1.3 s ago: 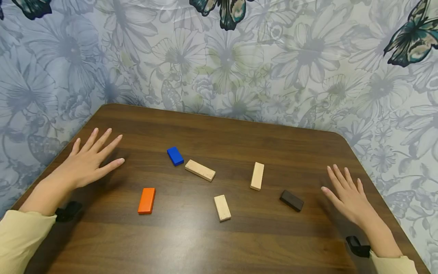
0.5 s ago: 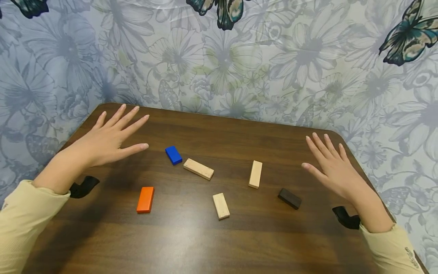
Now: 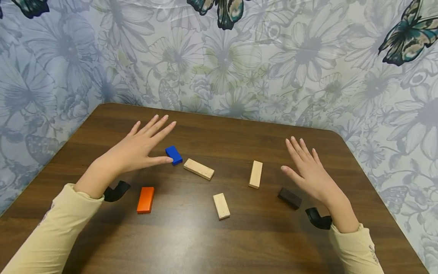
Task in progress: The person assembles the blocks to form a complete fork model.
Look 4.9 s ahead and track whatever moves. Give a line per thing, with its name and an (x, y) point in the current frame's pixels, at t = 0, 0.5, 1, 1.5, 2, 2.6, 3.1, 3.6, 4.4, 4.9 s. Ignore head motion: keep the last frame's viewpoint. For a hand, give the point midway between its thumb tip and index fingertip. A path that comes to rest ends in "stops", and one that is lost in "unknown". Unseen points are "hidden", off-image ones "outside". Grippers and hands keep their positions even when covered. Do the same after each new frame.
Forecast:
long light wooden block: (256, 174) (256, 174) (256, 174) (256, 174) (257, 174) (258, 170) (258, 167) (257, 170) (239, 177) (234, 180)
long light wooden block: (198, 169) (198, 169) (198, 169) (198, 169) (198, 169) (207, 165) (206, 163) (203, 165) (204, 167) (201, 163)
left hand: (168, 141) (187, 159) (189, 167) (187, 170) (186, 168) (189, 164) stops

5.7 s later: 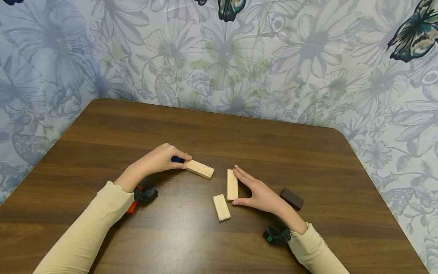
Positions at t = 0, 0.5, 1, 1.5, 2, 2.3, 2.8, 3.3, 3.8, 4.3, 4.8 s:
long light wooden block: (199, 169) (198, 169) (199, 170) (200, 170) (202, 159) (217, 154) (232, 158) (232, 162) (231, 164) stops
left hand: (184, 163) (183, 164) (182, 164) (183, 166) (184, 157) (199, 151) (216, 156) (217, 160) (216, 162) unknown

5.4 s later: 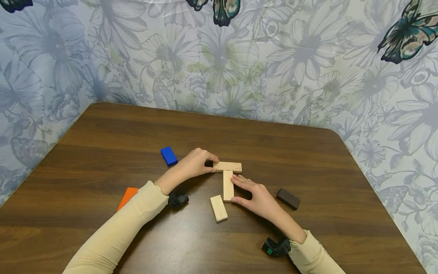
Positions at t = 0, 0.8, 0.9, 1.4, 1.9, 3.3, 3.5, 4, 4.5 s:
short light wooden block: (219, 209) (219, 209) (219, 209) (220, 210) (220, 208) (225, 222) (228, 225) (230, 224) (230, 222)
left hand: (212, 166) (211, 210) (211, 212) (215, 212) (215, 209) (219, 218) stops

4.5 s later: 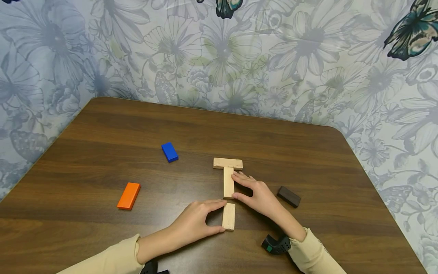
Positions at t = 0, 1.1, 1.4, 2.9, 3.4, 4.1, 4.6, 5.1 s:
short light wooden block: (229, 217) (234, 210) (233, 207) (234, 208) (230, 210) stops
left hand: (221, 214) (228, 212) (228, 210) (228, 212) (227, 210) (221, 194) stops

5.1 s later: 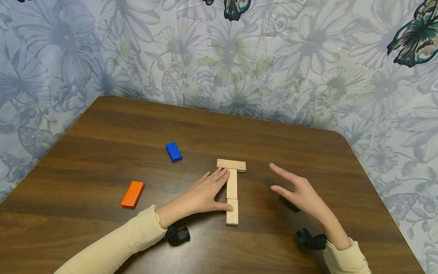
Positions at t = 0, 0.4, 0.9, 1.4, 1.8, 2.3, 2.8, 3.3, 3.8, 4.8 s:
dark brown block: (289, 202) (289, 202) (289, 202) (287, 177) (275, 165) (253, 151) (246, 152) stops
right hand: (265, 178) (292, 194) (286, 188) (281, 181) (269, 167) (248, 153) (241, 152) stops

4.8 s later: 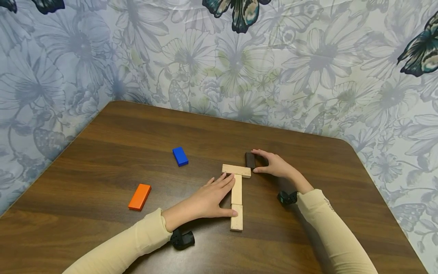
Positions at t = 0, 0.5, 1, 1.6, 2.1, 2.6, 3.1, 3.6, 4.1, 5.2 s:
blue block: (181, 157) (181, 157) (181, 157) (181, 157) (181, 157) (181, 157) (181, 157) (181, 157) (180, 156) (202, 154)
right hand: (247, 160) (246, 161) (234, 189) (231, 199) (231, 199) unknown

